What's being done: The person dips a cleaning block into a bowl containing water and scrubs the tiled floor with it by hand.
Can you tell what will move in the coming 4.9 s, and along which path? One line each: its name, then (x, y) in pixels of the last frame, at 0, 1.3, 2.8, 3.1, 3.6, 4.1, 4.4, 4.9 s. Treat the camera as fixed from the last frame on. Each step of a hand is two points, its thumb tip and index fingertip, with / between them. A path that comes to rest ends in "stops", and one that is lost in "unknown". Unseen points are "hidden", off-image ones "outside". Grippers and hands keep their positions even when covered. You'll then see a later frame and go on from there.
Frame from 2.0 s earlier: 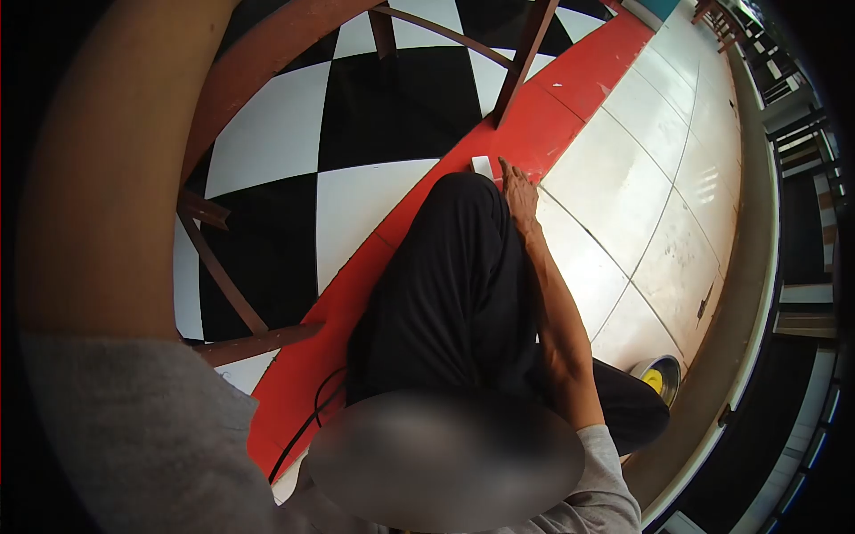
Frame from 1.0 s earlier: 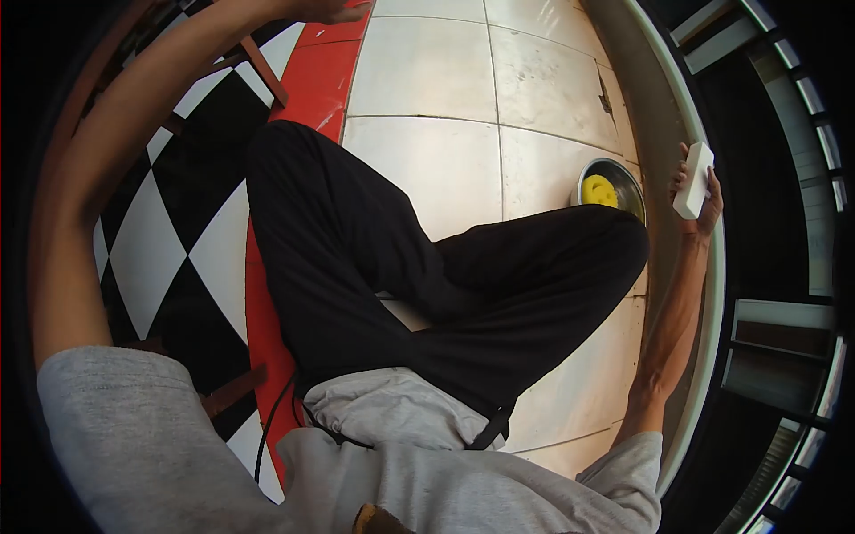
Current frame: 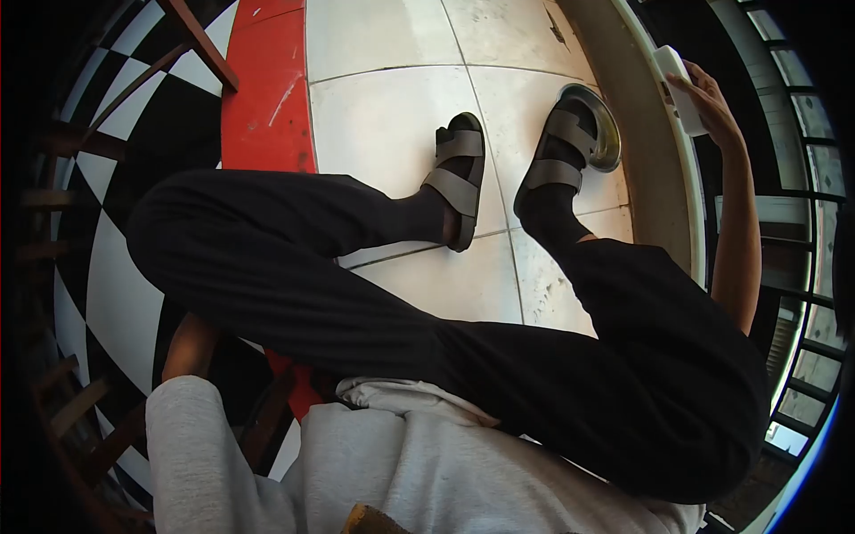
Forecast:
white rectangular cleaning block: (680, 91) (598, 136) (598, 131) (600, 131) (599, 131) (600, 139) (644, 134) (475, 9)
right hand: (668, 72)/(669, 63) (594, 128)/(618, 116) (586, 139)/(599, 111) (580, 133)/(596, 115) (592, 125)/(603, 120) (589, 131)/(602, 125) (638, 117)/(639, 122) (470, 5)/outside

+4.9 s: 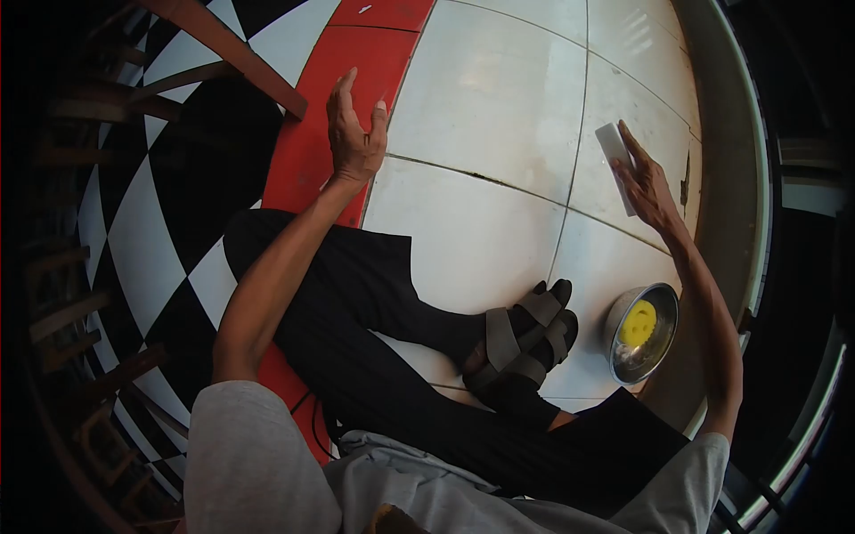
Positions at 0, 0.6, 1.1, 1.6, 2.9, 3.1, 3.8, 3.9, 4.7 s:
white rectangular cleaning block: (617, 163) (492, 122) (479, 122) (490, 93) (477, 63) (547, 46) (469, 57) (429, 103) (489, 28)
left hand: (383, 100)/(354, 67) (406, 64)/(391, 29) (332, 22)/(354, 23) (373, 75)/(355, 89) (372, 95)/(354, 106) stops
right hand: (615, 155)/(622, 117) (494, 135)/(496, 96) (486, 135)/(482, 95) (496, 109)/(496, 70) (482, 75)/(480, 44) (548, 54)/(556, 30) (478, 75)/(472, 39) (441, 116)/(418, 86) (492, 40)/(494, 11)

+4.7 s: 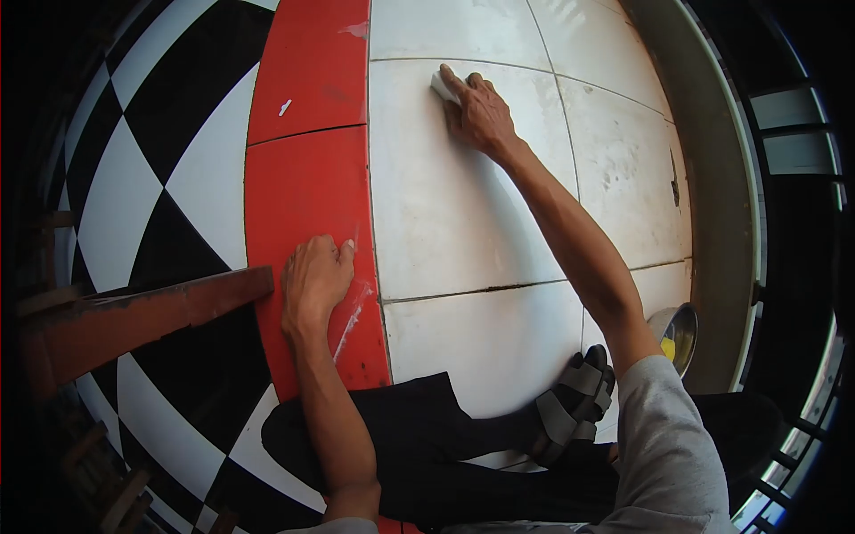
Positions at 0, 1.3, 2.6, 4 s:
white rectangular cleaning block: (446, 89) (399, 78) (386, 106) (501, 121)
right hand: (454, 104)/(446, 63) (414, 92)/(402, 54) (398, 123)/(386, 80) (513, 141)/(497, 94)

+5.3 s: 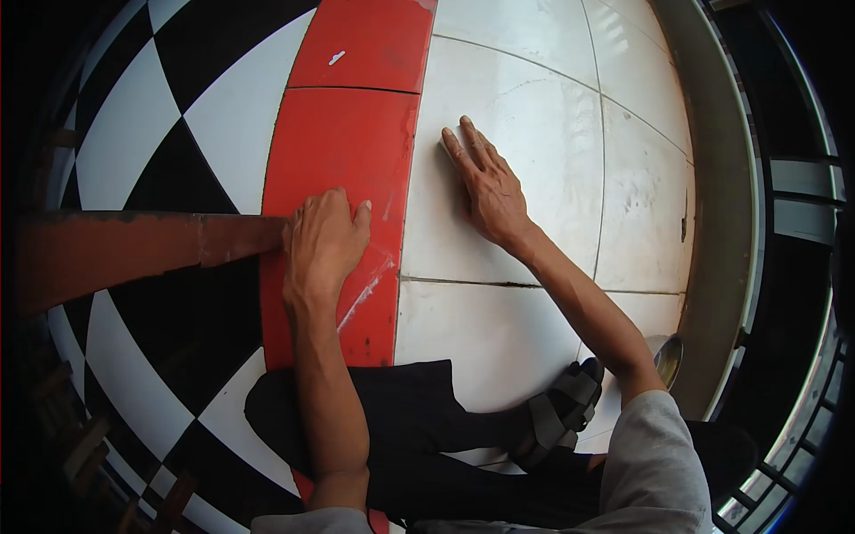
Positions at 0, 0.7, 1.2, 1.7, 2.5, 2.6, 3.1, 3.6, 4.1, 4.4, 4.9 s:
white rectangular cleaning block: (457, 150) (451, 50) (504, 81) (550, 106) (461, 101) (459, 49) (469, 122) (472, 131) (466, 181) (467, 167) (423, 223)
right hand: (480, 168)/(450, 123) (448, 64)/(456, 15) (508, 95)/(510, 51) (558, 122)/(550, 81) (474, 121)/(450, 76) (466, 71)/(455, 27) (482, 142)/(466, 97) (487, 151)/(472, 104) (481, 203)/(460, 156) (468, 186)/(468, 134) (415, 246)/(415, 195)

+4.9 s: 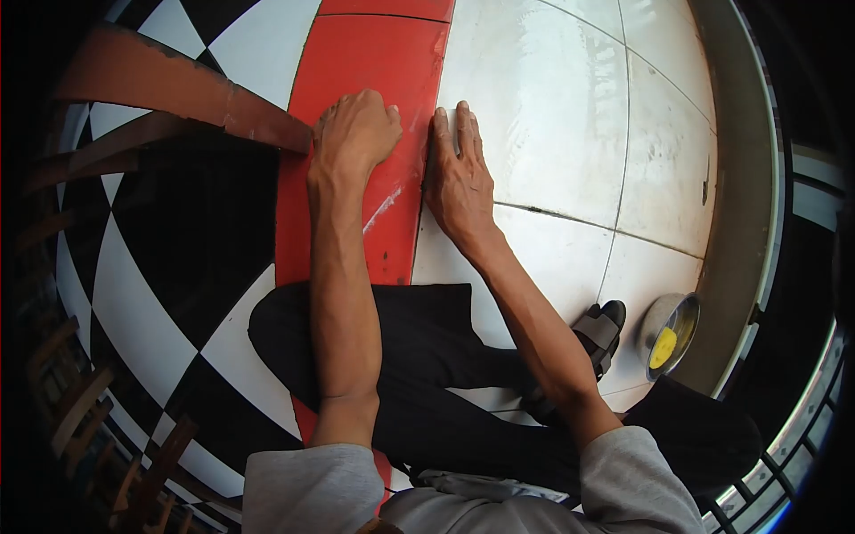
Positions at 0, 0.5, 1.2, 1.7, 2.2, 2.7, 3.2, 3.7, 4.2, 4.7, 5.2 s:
white rectangular cleaning block: (450, 135) (455, 150) (501, 167) (463, 181) (474, 185) (454, 185) (451, 167) (453, 140) (477, 186) (556, 168) (579, 128)
right hand: (440, 159)/(444, 106) (460, 173)/(451, 123) (516, 189)/(485, 145) (469, 194)/(460, 155) (479, 193)/(466, 153) (467, 196)/(450, 160) (461, 179)/(447, 143) (463, 152)/(459, 116) (481, 198)/(478, 164) (557, 179)/(572, 149) (579, 139)/(593, 108)

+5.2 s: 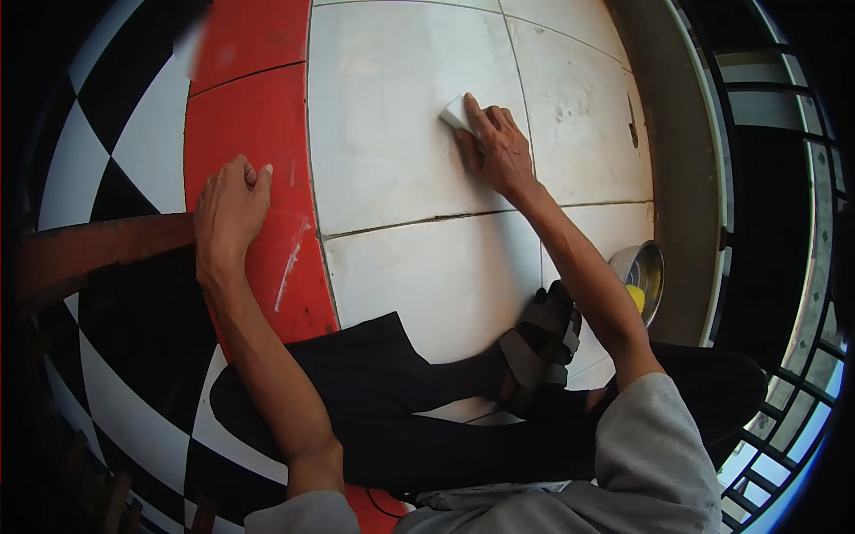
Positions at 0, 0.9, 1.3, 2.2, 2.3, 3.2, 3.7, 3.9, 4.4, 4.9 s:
white rectangular cleaning block: (461, 119) (381, 156) (408, 24) (491, 22) (453, 59) (440, 47) (369, 46) (349, 203) (337, 165) (323, 101)
left hand: (264, 165)/(249, 187) (257, 163)/(232, 143) (269, 170)/(235, 144) stops
right hand: (465, 130)/(470, 93) (397, 160)/(364, 130) (410, 30)/(414, 3) (483, 23)/(498, 10) (451, 68)/(462, 38) (437, 54)/(451, 28) (372, 50)/(378, 21) (366, 215)/(339, 174) (355, 178)/(333, 137) (337, 115)/(329, 79)

